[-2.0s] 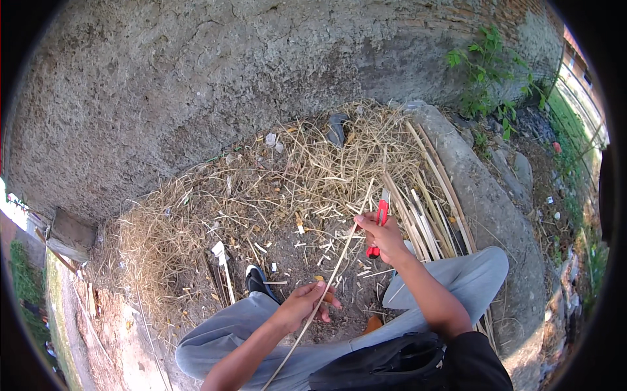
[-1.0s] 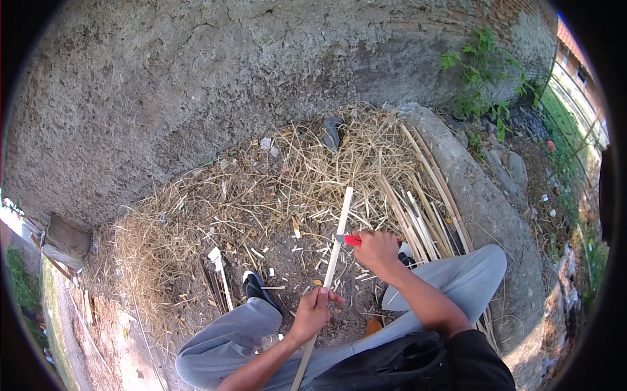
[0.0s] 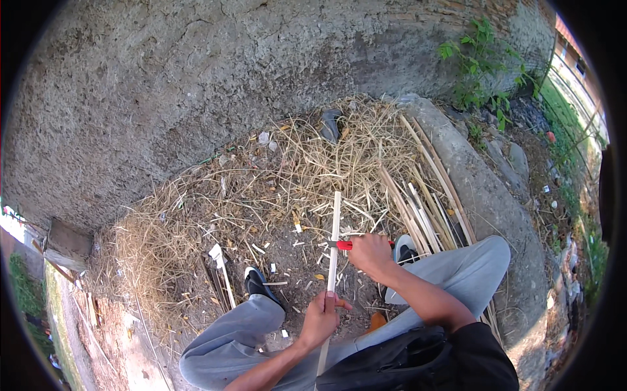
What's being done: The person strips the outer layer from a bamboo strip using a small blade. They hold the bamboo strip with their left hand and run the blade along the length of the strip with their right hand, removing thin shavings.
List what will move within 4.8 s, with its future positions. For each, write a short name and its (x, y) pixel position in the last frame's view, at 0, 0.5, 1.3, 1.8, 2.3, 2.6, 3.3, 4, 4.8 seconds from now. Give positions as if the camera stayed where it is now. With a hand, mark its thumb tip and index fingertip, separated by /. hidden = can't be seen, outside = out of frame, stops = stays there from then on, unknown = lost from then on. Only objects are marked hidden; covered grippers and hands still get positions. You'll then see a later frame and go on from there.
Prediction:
long bamboo strip: (331, 283) (330, 281) (349, 294) (323, 289) (332, 287) (333, 294) (322, 286) (334, 297) (319, 290)
red utility knife: (357, 245) (361, 241) (379, 223) (358, 231) (358, 241) (359, 240) (356, 239) (364, 237) (347, 253)
left hand: (331, 293)/(339, 302) (330, 290)/(337, 301) (344, 311)/(349, 321) (319, 294)/(327, 299) (330, 296)/(334, 299) (334, 307)/(341, 313) (320, 289)/(329, 292) (334, 303)/(342, 311) (318, 289)/(324, 297)
right hand: (356, 250)/(359, 250) (362, 247)/(363, 245) (378, 227)/(380, 228) (350, 231)/(364, 237) (361, 240)/(362, 243) (362, 242)/(363, 243) (357, 244)/(358, 241) (364, 237)/(365, 240) (351, 255)/(349, 252)

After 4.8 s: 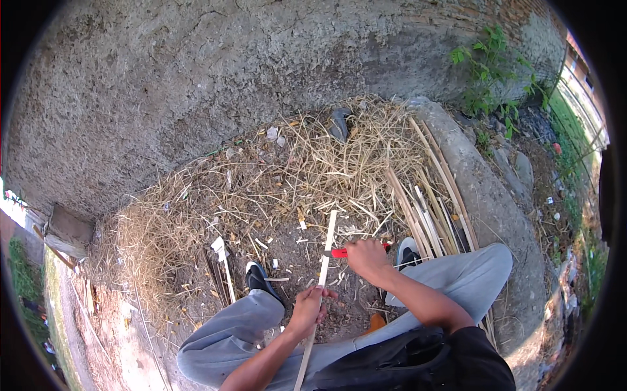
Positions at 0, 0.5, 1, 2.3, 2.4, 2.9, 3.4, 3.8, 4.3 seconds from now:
long bamboo strip: (320, 288) (324, 292) (329, 295) (319, 286) (321, 285) (322, 282) (324, 285) (340, 298) (322, 285)
red utility knife: (351, 252) (352, 253) (393, 224) (350, 251) (348, 252) (350, 256) (347, 259) (377, 230) (355, 238)
left hand: (320, 287)/(326, 295) (322, 294)/(331, 305) (327, 299)/(337, 312) (319, 289)/(323, 296) (320, 289)/(323, 296) (323, 288)/(327, 295) (323, 292)/(328, 295) (335, 306)/(339, 314) (322, 290)/(326, 297)
right hand: (354, 254)/(353, 252) (356, 253)/(356, 251) (391, 226)/(392, 226) (350, 254)/(352, 251) (351, 255)/(349, 253) (350, 257)/(351, 254) (349, 260)/(350, 258) (376, 232)/(377, 234) (337, 248)/(347, 252)

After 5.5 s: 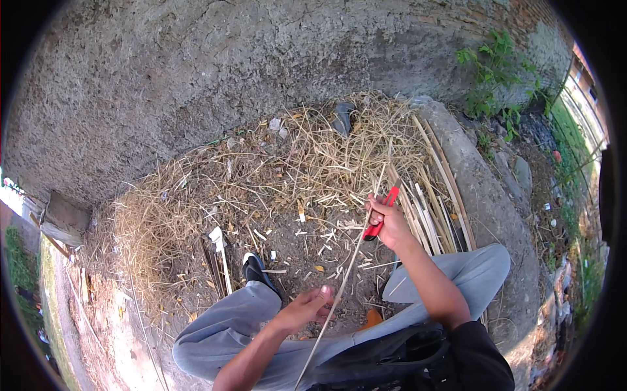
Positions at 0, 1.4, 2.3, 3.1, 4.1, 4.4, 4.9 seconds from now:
long bamboo strip: (347, 276) (335, 248) (354, 236) (331, 224) (329, 232) (330, 232) (335, 236)
red utility knife: (381, 214) (362, 232) (382, 214) (347, 258) (347, 253) (348, 253) (353, 244)
left hand: (327, 288)/(330, 286) (325, 294)/(313, 280) (326, 299)/(332, 301) (315, 283)/(321, 285) (325, 289)/(328, 294) (326, 290)/(329, 296) (327, 298)/(332, 303)
right hand: (373, 200)/(370, 198) (340, 229)/(335, 230) (362, 206)/(362, 206) (342, 258)/(347, 257) (349, 254)/(349, 256) (350, 252)/(350, 254) (354, 248)/(356, 247)

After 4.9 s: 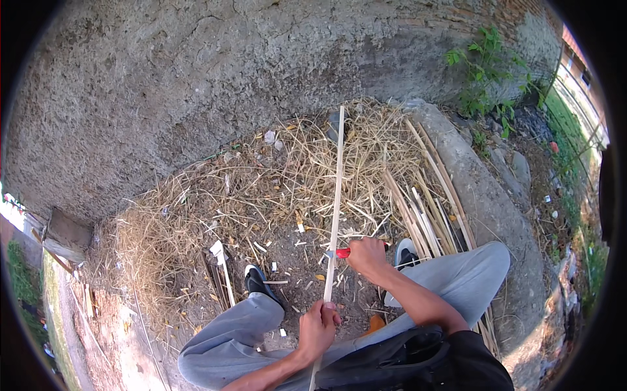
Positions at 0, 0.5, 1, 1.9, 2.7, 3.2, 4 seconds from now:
long bamboo strip: (333, 244) (353, 246) (331, 241) (353, 247) (361, 256) (359, 266) (320, 255)
red utility knife: (353, 251) (398, 206) (346, 261) (380, 223) (396, 215) (398, 219) (391, 202)
left hand: (328, 306)/(333, 311) (332, 316)/(336, 321) (320, 297)/(326, 300) (336, 316)/(338, 322) (333, 320)/(336, 326) (330, 322)/(332, 329) (305, 299)/(313, 305)
right hand: (353, 255)/(355, 255) (393, 213)/(397, 212) (343, 265)/(346, 264) (379, 226)/(381, 226) (397, 214)/(397, 216) (398, 217)/(399, 219) (375, 202)/(387, 216)

